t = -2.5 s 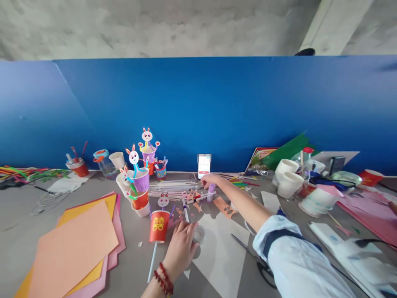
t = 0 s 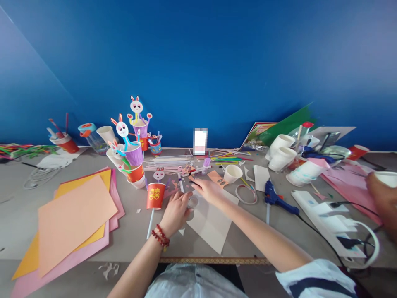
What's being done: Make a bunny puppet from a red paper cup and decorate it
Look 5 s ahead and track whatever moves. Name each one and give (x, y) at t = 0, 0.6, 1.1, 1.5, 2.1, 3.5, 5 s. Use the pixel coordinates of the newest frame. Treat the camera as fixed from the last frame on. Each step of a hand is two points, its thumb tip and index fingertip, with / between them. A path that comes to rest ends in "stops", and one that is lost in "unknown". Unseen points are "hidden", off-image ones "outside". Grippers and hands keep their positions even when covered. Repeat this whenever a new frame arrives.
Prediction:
black and white pen: (196, 183) (203, 202) (201, 199) (207, 221) (214, 243) hidden (207, 191)
black pen cap: hidden (195, 199) (195, 197) (201, 219) hidden (171, 200) hidden
left hand: (189, 208)/(194, 194) (189, 208)/(194, 192) (194, 208)/(197, 189) (203, 219)/(199, 221) (212, 250)/(209, 260) (175, 201)/(168, 208) (195, 207)/(193, 197)
right hand: (194, 185)/(193, 184) (200, 205)/(199, 204) (201, 205)/(198, 199) (208, 224)/(197, 210) (235, 256)/(212, 233) unknown

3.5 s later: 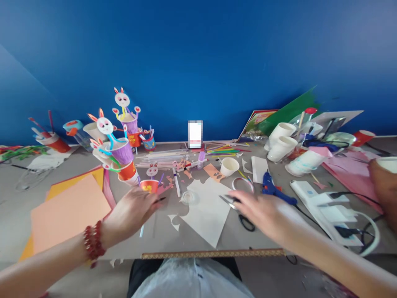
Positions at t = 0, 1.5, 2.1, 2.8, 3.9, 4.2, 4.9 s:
black and white pen: hidden (200, 187) (209, 190) (198, 189) (184, 188) (191, 185) (207, 189)
left hand: (165, 200)/(158, 207) (190, 203)/(187, 193) (190, 202)/(189, 190) (189, 203)/(188, 191) (188, 203)/(186, 195) (189, 203)/(187, 193) (190, 202)/(189, 191)

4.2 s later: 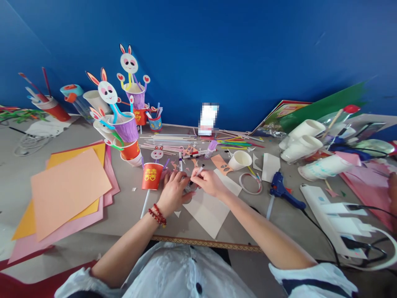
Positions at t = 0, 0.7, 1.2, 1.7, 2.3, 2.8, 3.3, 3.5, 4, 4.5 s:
black and white pen: (197, 174) (214, 181) (221, 181) (224, 183) (224, 182) (225, 182) (224, 181) (224, 181) (221, 180) (220, 179)
small clear round lid: (189, 187) (192, 187) (196, 176) (197, 176) (198, 182) (196, 181) stops
left hand: (192, 191)/(192, 181) (194, 191)/(194, 180) (197, 182)/(196, 170) (199, 180)/(197, 171) (197, 182)/(195, 175) (198, 184)/(197, 173) (196, 186)/(197, 168) stops
right hand: (193, 177)/(194, 183) (208, 178)/(204, 175) (215, 178)/(210, 174) (218, 177)/(213, 172) (219, 177)/(214, 172) (220, 176)/(215, 172) (219, 177)/(213, 173) stops

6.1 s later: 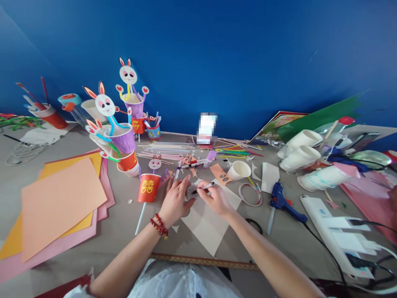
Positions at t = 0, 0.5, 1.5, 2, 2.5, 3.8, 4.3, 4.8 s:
black and white pen: (203, 188) (199, 191) (222, 191) (211, 193) (205, 190) (214, 207) stops
small clear round lid: (191, 191) (190, 192) (192, 192) (192, 192) (191, 192) (184, 173) (197, 149) (198, 152)
left hand: (192, 197)/(192, 176) (189, 197)/(192, 177) (191, 197)/(192, 177) (191, 197)/(193, 178) (191, 197)/(193, 178) (184, 177)/(178, 157) (199, 150)/(197, 143) unknown
right hand: (199, 188)/(198, 194) (196, 190)/(195, 195) (213, 188)/(209, 184) (205, 192)/(203, 196) (200, 189)/(199, 196) (211, 202)/(205, 194) (210, 206)/(202, 197) (211, 205)/(203, 197)

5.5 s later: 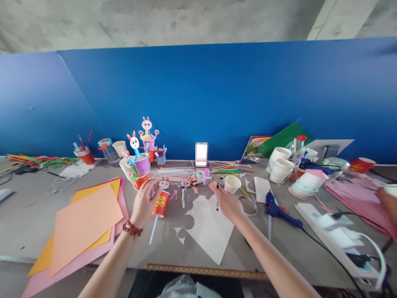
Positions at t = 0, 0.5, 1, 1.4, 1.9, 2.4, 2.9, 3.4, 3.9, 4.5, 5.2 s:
black and white pen: (218, 197) (207, 198) (209, 193) (216, 205) (203, 208) (205, 212) (199, 216) hidden hidden hidden (178, 178)
black-handled scissors: (246, 232) (246, 232) (246, 232) (246, 232) (246, 232) (246, 232) (246, 232) (246, 232) (246, 232) (246, 234) (242, 251)
left hand: (160, 188)/(161, 182) (161, 206)/(151, 195) (189, 187)/(190, 188) (198, 188)/(197, 183) (187, 195)/(190, 196) (192, 205)/(193, 208) (189, 209)/(189, 213) (183, 174)/(180, 171) (161, 211)/(164, 206) (197, 243)/(200, 230) (202, 261)/(206, 251)
right hand: (223, 200)/(212, 190) (220, 212)/(216, 211) (211, 200)/(211, 193) (223, 214)/(217, 207) (212, 215)/(206, 211) (206, 212)/(209, 218) (204, 218)/(205, 218) (215, 226)/(212, 217) (219, 233)/(214, 232) (260, 248)/(252, 237) (250, 268)/(243, 249)

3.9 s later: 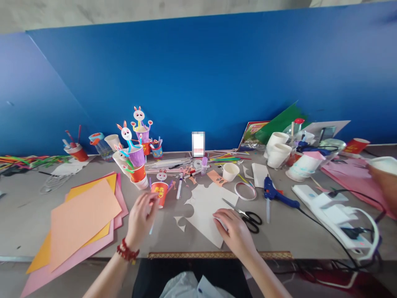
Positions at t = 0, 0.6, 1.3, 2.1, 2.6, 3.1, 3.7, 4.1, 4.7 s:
white paper sheet with cutouts: (210, 212) (213, 212) (213, 215) (223, 233) (220, 221) (241, 192) (293, 198) (269, 196) (228, 188)
black-handled scissors: (242, 214) (244, 216) (237, 228) (257, 250) (250, 234) (286, 204) (375, 218) (352, 209) (286, 189)
left hand: (159, 200)/(162, 196) (197, 228)/(199, 216) (203, 245)/(207, 235) (211, 270)/(217, 257) (212, 265)/(218, 256) (216, 275)/(221, 237) (233, 247)/(231, 216) (207, 206)/(205, 192) (209, 207)/(213, 216)
right hand: (219, 218)/(214, 218) (258, 229)/(251, 220) (250, 247)/(242, 231) (257, 266)/(267, 252) (250, 248)/(264, 231) (277, 205)/(304, 197) (329, 212)/outside (311, 198)/(364, 195) (268, 191)/(287, 188)

